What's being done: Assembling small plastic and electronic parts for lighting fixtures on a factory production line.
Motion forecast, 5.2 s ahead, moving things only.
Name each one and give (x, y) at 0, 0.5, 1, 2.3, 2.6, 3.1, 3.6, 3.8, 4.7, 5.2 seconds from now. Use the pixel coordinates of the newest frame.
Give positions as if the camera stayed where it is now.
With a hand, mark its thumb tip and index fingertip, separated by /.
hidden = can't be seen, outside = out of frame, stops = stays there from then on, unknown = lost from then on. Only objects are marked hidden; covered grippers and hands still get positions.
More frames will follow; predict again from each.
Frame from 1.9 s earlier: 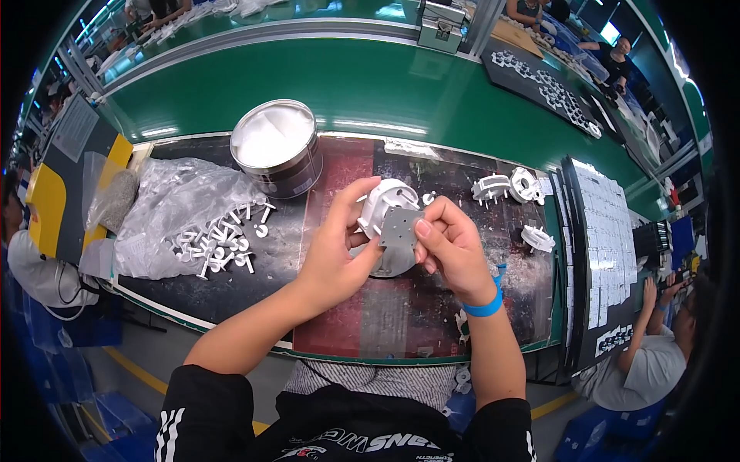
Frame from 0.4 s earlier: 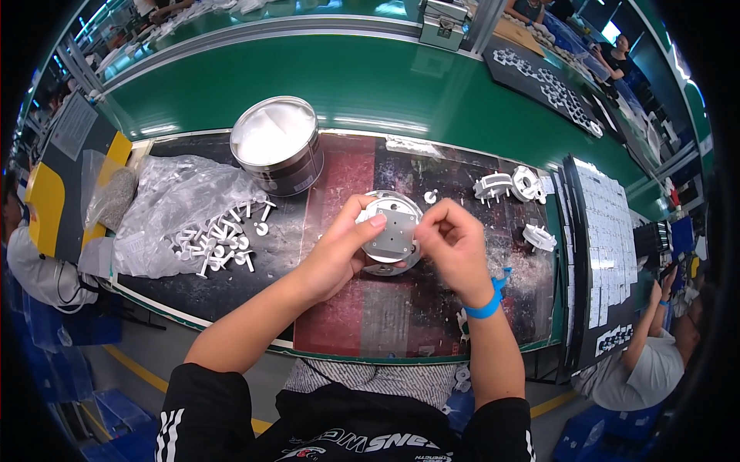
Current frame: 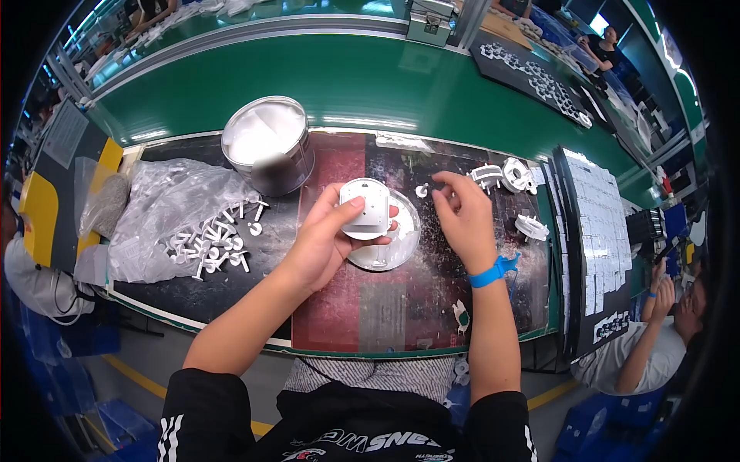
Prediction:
white round plastic housing: (364, 208) (367, 212) (370, 212) (307, 193) (327, 195) (343, 203) (347, 203) (337, 194) (338, 187) (340, 192)
grey metal plate with black lens: (367, 210) (370, 213) (374, 216) (284, 192) (305, 190) (321, 197) (326, 196) (317, 189) (329, 185) (335, 191)
white plastic pin with round head: (421, 191) (424, 187) (407, 198) (416, 202) (389, 219) (389, 233) (389, 233) (392, 234) (387, 226) (385, 219)
left hand: (359, 199)/(371, 187) (363, 201)/(372, 189) (373, 207)/(371, 193) (274, 172)/(321, 169) (292, 173)/(339, 178) (304, 179)/(355, 181) (308, 179)/(357, 180) (296, 172)/(344, 171) (365, 213)/(344, 170) (377, 224)/(346, 174)
right hand: (437, 196)/(440, 179) (429, 193)/(433, 184) (425, 201)/(420, 197) (432, 203)/(428, 210) (398, 230)/(408, 229) (393, 247)/(401, 244) (390, 251)/(403, 246) (397, 249)/(409, 245) (407, 222)/(403, 230) (401, 224)/(402, 213)

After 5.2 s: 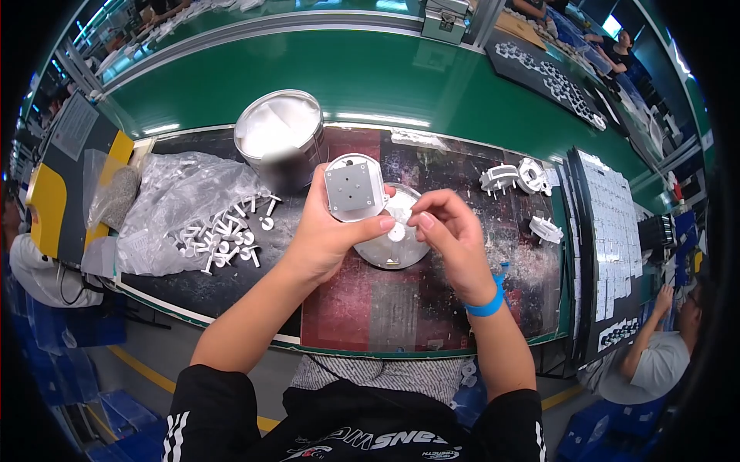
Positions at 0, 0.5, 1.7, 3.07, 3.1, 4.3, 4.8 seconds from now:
white round plastic housing: (355, 188) (367, 197) (399, 224) (405, 111) (403, 107) (340, 86) (340, 86)
grey metal plate with black lens: (350, 187) (372, 204) (409, 239) (405, 105) (402, 101) (340, 79) (340, 79)
white plastic pin with round head: (401, 216) (405, 232) (440, 237) (409, 93) (406, 89) (345, 71) (345, 71)
white round plastic housing: (498, 178) (498, 178) (498, 178) (498, 178) (498, 178) (466, 145) (409, 221)
left hand: (392, 222)/(361, 170) (398, 228)/(366, 180) (408, 247)/(385, 202) (422, 106)/(411, 106) (421, 100)/(410, 100) (453, 165)/(461, 139) (402, 218)/(413, 204)
right hand: (417, 222)/(418, 211) (415, 238)/(424, 210) (441, 242)/(464, 212) (485, 174)/(477, 175) (481, 173)/(472, 175) (509, 193)/(479, 192) (428, 207)/(419, 179)

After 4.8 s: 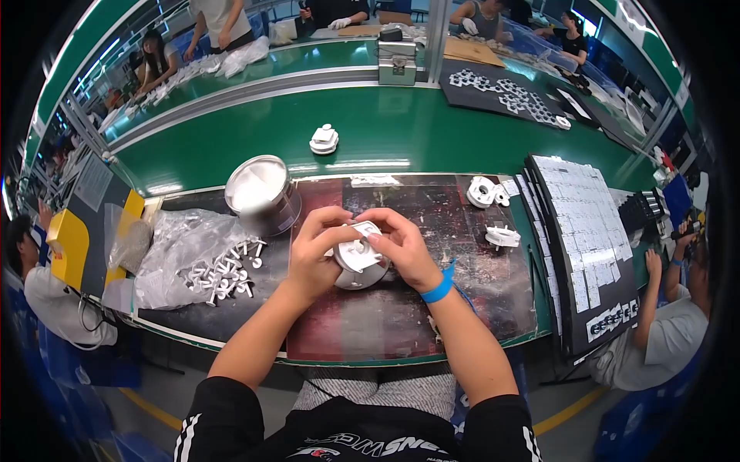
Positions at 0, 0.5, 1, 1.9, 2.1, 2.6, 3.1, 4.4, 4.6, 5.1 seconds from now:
white round plastic housing: (358, 247) (350, 222) (370, 260) (351, 238) (352, 241) (351, 238) (331, 227) (358, 242) stops
grey metal plate with black lens: hidden hidden hidden (601, 327) (598, 328) (489, 277) (364, 239) stops
left hand: (355, 246)/(357, 232) (355, 228)/(343, 213) (355, 229)/(377, 241) (327, 216)/(362, 203) (330, 218)/(364, 208) (355, 254)/(358, 208) (357, 242)/(336, 199) (342, 222)/(366, 215) stops
right hand: (373, 233)/(365, 213) (383, 225)/(366, 224) (388, 258)/(380, 244) (595, 323)/(606, 321) (593, 330)/(602, 328) (495, 292)/(509, 277) (371, 254)/(373, 225) (376, 265)/(367, 241) stops

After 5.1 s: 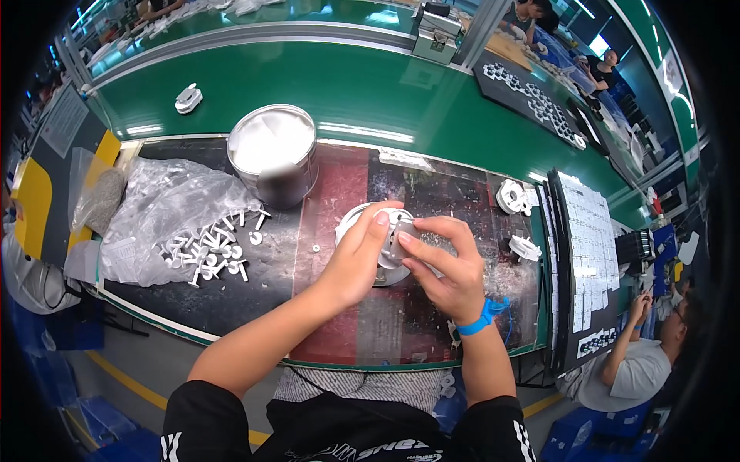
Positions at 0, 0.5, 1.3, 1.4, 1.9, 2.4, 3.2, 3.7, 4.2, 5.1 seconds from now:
white round plastic housing: (392, 237) (395, 239) (411, 375) (405, 380) (399, 381) (400, 383) (417, 379) (417, 380) (416, 381) (417, 273)
grey metal plate with black lens: (402, 240) (403, 240) (404, 383) (398, 385) (398, 385) (397, 388) (409, 390) (409, 391) (408, 390) (414, 275)
white plastic pin with round head: (256, 237) (256, 237) (256, 237) (256, 237) (341, 219) (419, 203) (382, 245) (380, 242) (379, 246) (438, 212)
left hand: (383, 214)/(404, 208) (386, 219)/(402, 212) (403, 394)/(429, 381) (398, 397)/(421, 389) (395, 400)/(410, 395) (392, 400)/(411, 393) (406, 397)/(430, 383) (407, 402)/(428, 387) (407, 401)/(428, 387) (422, 270)/(434, 252)
right hand: (410, 263)/(406, 241) (409, 262)/(406, 241) (413, 244)/(406, 237) (354, 266)/(343, 254) (260, 244)/(256, 234) (428, 206)/(432, 203) (402, 247)/(397, 239) (394, 244)/(391, 237) (395, 248)/(391, 240) (443, 219)/(441, 198)

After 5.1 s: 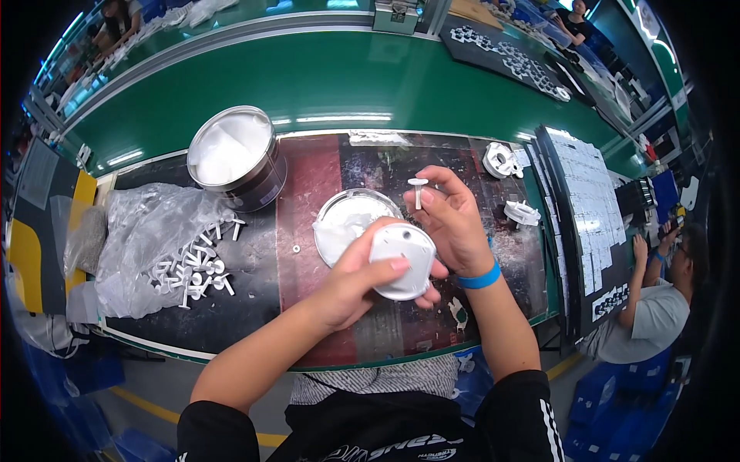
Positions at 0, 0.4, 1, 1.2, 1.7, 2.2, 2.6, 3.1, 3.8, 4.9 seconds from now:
white round plastic housing: (402, 261) (394, 246) (402, 254) (400, 255) (400, 254) (402, 255) (401, 251) (398, 240) (346, 155) (291, 86)
grey metal plate with black lens: (399, 263) (397, 245) (407, 254) (405, 255) (404, 254) (408, 254) (407, 251) (404, 239) (335, 151) (289, 80)
white plastic pin with round head: (417, 189) (425, 194) (422, 210) (422, 212) (424, 205) (410, 225) (410, 224) (406, 214) (346, 128) (240, 82)
left hand: (405, 258)/(419, 233) (398, 235)/(403, 222) (402, 240)/(409, 232) (404, 241)/(409, 234) (403, 238)/(409, 232) (404, 241)/(410, 231) (404, 242)/(410, 227) (383, 221)/(407, 218) (383, 162)/(378, 143) (477, 167)/(506, 145)
right hand: (424, 196)/(419, 173) (428, 202)/(429, 180) (422, 218)/(428, 201) (424, 222)/(428, 209) (423, 214)/(432, 196) (430, 225)/(417, 216) (433, 222)/(415, 209) (434, 213)/(419, 191) (443, 178)/(441, 160) (421, 175)/(415, 170)

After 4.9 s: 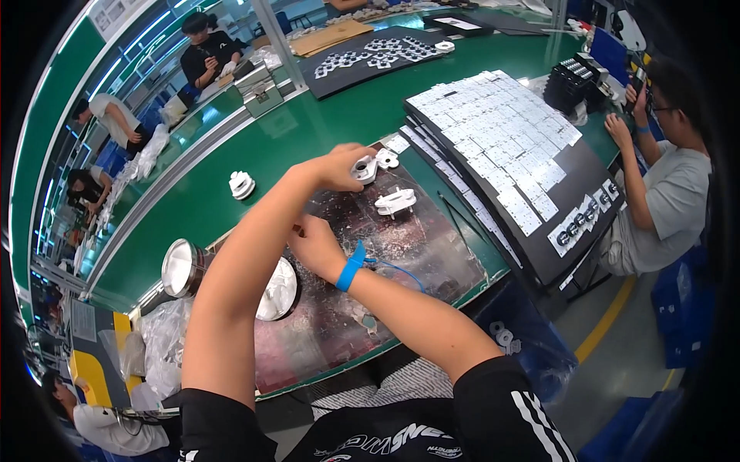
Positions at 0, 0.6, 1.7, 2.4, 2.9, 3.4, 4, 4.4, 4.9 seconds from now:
white round plastic housing: (363, 169) (281, 207) (279, 281) (287, 284) (287, 283) (231, 270) (257, 272) (264, 274) (263, 275)
grey metal plate with black lens: hidden hidden (525, 269) (561, 239) (486, 244) (222, 281) (239, 267) (239, 278) (245, 277)
left hand: (358, 183)/(375, 146) (264, 193)/(279, 193) (278, 271)/(291, 251) (285, 277)/(298, 258) (302, 282)/(299, 251) (260, 268)/(241, 245) (251, 263)/(260, 247) (255, 263)/(271, 247) (253, 262)/(272, 249)
right hand: (287, 227)/(286, 225) (281, 219)/(291, 190) (460, 262)/(460, 236) (560, 240)/(572, 234) (505, 251)/(513, 235) (269, 279)/(249, 247) (282, 276)/(267, 242) (285, 284)/(262, 265) (285, 286)/(266, 265)

